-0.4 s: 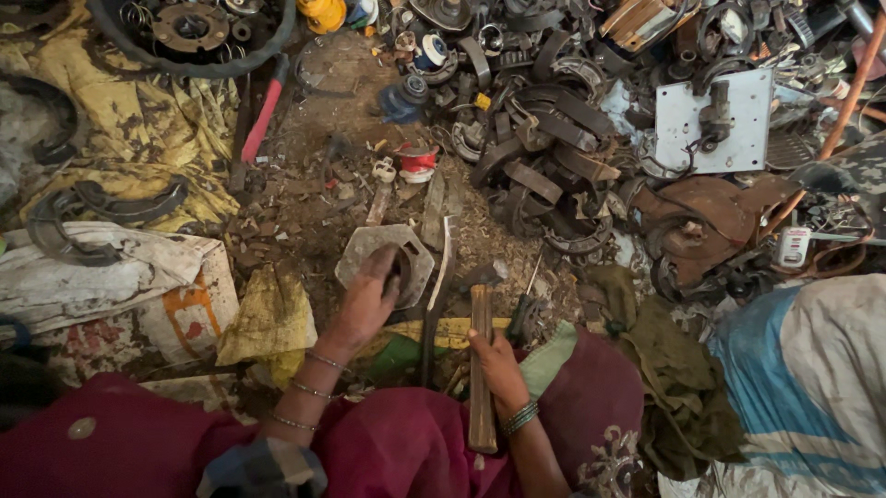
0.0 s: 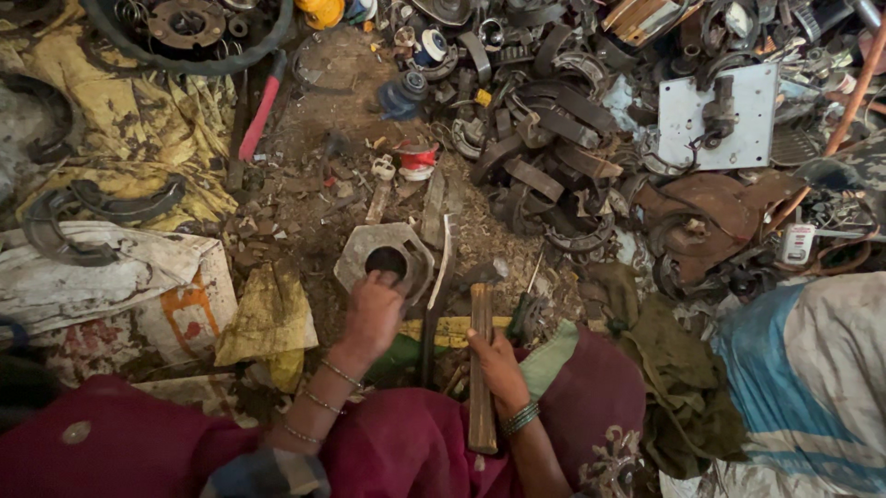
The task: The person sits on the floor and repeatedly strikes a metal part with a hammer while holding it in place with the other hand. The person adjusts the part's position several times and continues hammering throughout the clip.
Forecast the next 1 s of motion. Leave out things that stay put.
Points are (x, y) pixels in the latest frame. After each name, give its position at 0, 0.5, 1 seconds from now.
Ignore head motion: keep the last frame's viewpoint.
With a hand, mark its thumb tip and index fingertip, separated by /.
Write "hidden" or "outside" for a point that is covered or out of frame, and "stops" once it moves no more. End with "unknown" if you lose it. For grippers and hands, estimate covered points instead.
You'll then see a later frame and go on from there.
wooden-handled hammer: (480, 356) (473, 357) (484, 335)
right hand: (471, 331)/(472, 337) (456, 342)/(471, 323) (474, 342)/(477, 343)

